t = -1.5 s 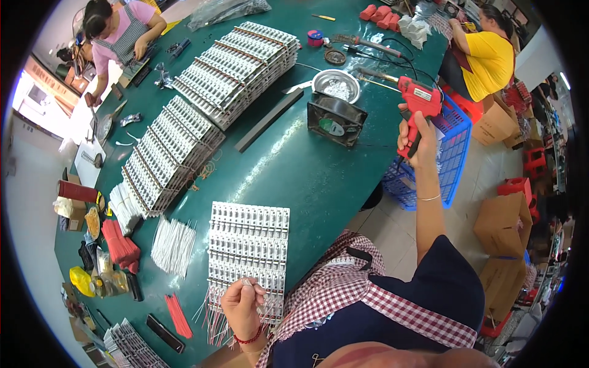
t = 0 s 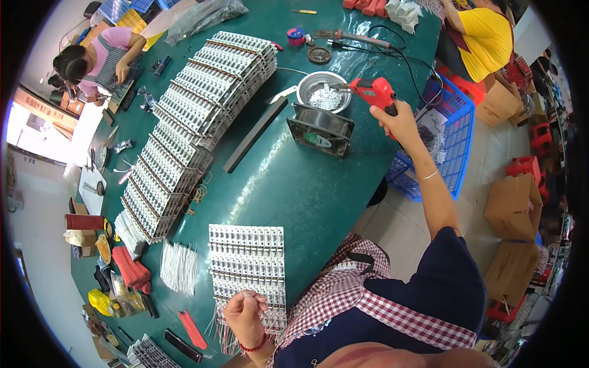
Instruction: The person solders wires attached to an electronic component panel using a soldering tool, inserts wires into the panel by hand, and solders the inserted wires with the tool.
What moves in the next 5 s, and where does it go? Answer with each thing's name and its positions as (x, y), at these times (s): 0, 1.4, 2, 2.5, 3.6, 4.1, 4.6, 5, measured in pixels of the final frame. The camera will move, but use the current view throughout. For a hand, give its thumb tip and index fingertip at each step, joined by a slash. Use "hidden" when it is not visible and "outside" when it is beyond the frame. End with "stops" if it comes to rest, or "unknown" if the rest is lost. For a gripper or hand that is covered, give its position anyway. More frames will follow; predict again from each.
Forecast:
red soldering gun: (377, 95) (386, 93) (408, 104) hidden (408, 93) (399, 102) (372, 93) (370, 94)
small bunch of white wires: (249, 296) (244, 298) (226, 306) (225, 312) (229, 306) (222, 312) (225, 312) (222, 305)
left hand: (249, 295)/(253, 293) (242, 298)/(244, 298) (221, 307)/(230, 305) (224, 313)/(229, 311) (229, 306)/(231, 306) (221, 314)/(223, 312) (223, 314)/(224, 310) (220, 308)/(223, 304)
right hand: (370, 108)/(378, 115) (378, 112)/(378, 112) (423, 119)/(401, 122) unknown

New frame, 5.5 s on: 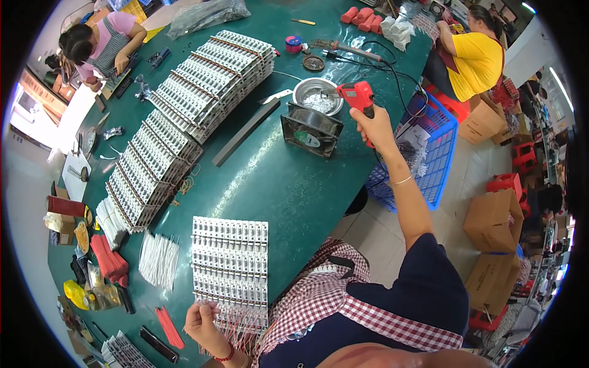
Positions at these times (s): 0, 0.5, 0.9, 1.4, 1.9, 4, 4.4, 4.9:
red soldering gun: (357, 96) (379, 96) (385, 100) (337, 136) (243, 241) (254, 253) (253, 255) (299, 189)
small bunch of white wires: (204, 304) (201, 301) (195, 304) (196, 307) (189, 315) (190, 310) stops
left hand: (201, 304)/(204, 301) (199, 305)/(201, 301) (195, 306)/(196, 305) (199, 308)/(197, 307) (202, 293)/(195, 283) (203, 288)/(196, 278) stops
right hand: (351, 108)/(358, 118) (365, 110)/(366, 120) (392, 112)/(370, 115) (356, 150)/(321, 154) (253, 261)/(247, 251) (263, 281)/(260, 273) (261, 280)/(261, 277) (309, 212)/(291, 191)

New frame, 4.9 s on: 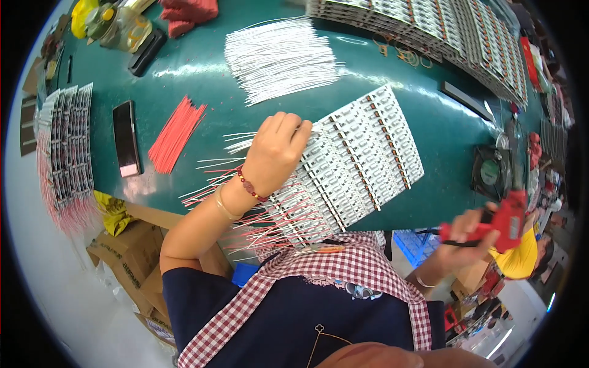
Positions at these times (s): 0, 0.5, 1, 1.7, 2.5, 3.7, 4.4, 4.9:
red soldering gun: (506, 221) (523, 278) (525, 320) (407, 186) (401, 193) (396, 202) stops
small bunch of white wires: (243, 143) (204, 150) (276, 163) (244, 152) (245, 155) (252, 161) stops
left hand: (297, 138)/(309, 125) (259, 139)/(267, 129) (318, 184)/(332, 178) (302, 147)/(314, 135) (303, 151)/(312, 135) (307, 155)/(317, 140) stops

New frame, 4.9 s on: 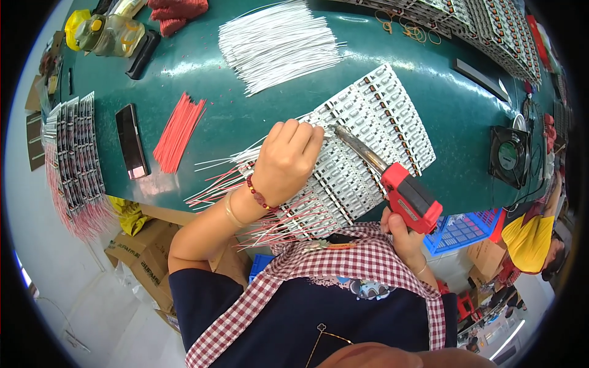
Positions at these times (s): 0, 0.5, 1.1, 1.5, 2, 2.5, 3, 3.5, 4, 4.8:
red soldering gun: (407, 193) (422, 198) (422, 200) (419, 198) (420, 198) (424, 198) (429, 197) (411, 198) (411, 206) (412, 205)
small bunch of white wires: (252, 154) (251, 154) (247, 151) (245, 156) (245, 138) (241, 151) (187, 160) (249, 168) stops
left hand: (309, 144)/(319, 129) (311, 144)/(320, 129) (312, 153)/(323, 135) (302, 154)/(317, 136) (306, 138)/(317, 131) (298, 142)/(307, 134) (260, 149)/(270, 132) (302, 157)/(317, 138) stops
right hand: (385, 217)/(384, 207) (401, 222)/(396, 200) (406, 225)/(399, 195) stops

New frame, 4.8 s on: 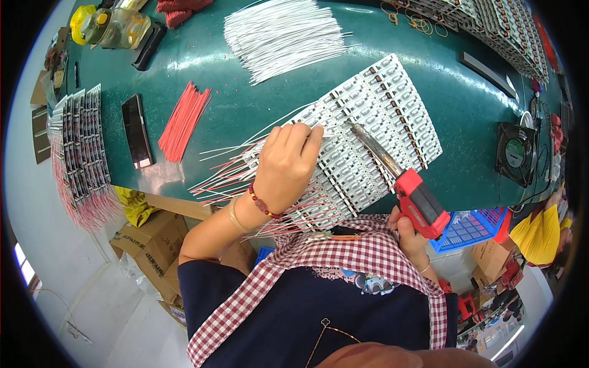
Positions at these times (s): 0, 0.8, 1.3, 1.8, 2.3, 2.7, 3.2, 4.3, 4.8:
red soldering gun: (418, 199) (422, 200) (413, 202) (417, 205) (416, 209) (417, 209) (423, 212) (421, 216) (419, 215)
small bunch of white wires: (252, 157) (227, 155) (264, 152) (264, 151) (267, 150) (267, 149) (266, 148) (274, 154) (280, 162)
left hand: (309, 146)/(319, 128) (291, 132)/(306, 116) (317, 153)/(335, 134) (319, 149)/(334, 134) (319, 151)/(334, 136) (322, 151)/(335, 136) (322, 150)/(335, 135) (327, 158)/(340, 141) (330, 167)/(344, 152)
right hand: (395, 220)/(391, 213) (402, 222)/(400, 193) (394, 220)/(390, 219) (392, 224)/(390, 219) (391, 227)/(389, 221) (391, 227)/(391, 220) (398, 231)/(394, 224) stops

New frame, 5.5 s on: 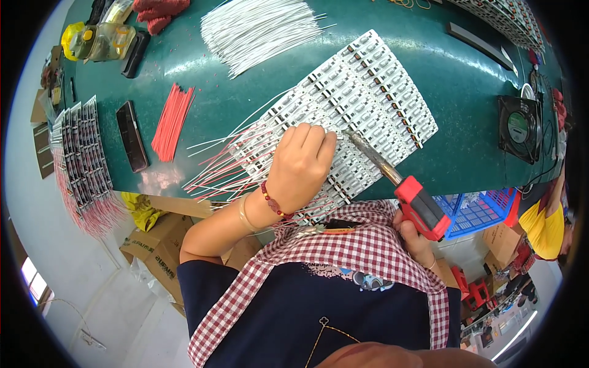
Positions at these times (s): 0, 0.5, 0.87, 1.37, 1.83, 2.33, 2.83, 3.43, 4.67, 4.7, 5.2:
small bunch of white wires: (271, 150) (271, 147) (270, 149) (271, 149) (271, 150) (269, 151) (266, 153) (262, 154) (266, 158) (266, 157) (277, 162)
right hand: (395, 224)/(393, 217) (392, 220)/(392, 212) (401, 225)/(397, 216) (392, 219)/(393, 210) (400, 222)/(396, 213) (397, 221)/(394, 214) (403, 222)/(397, 214) (405, 225)/(399, 217) (407, 227)/(401, 218) (407, 227)/(402, 218) (401, 229)/(399, 222)

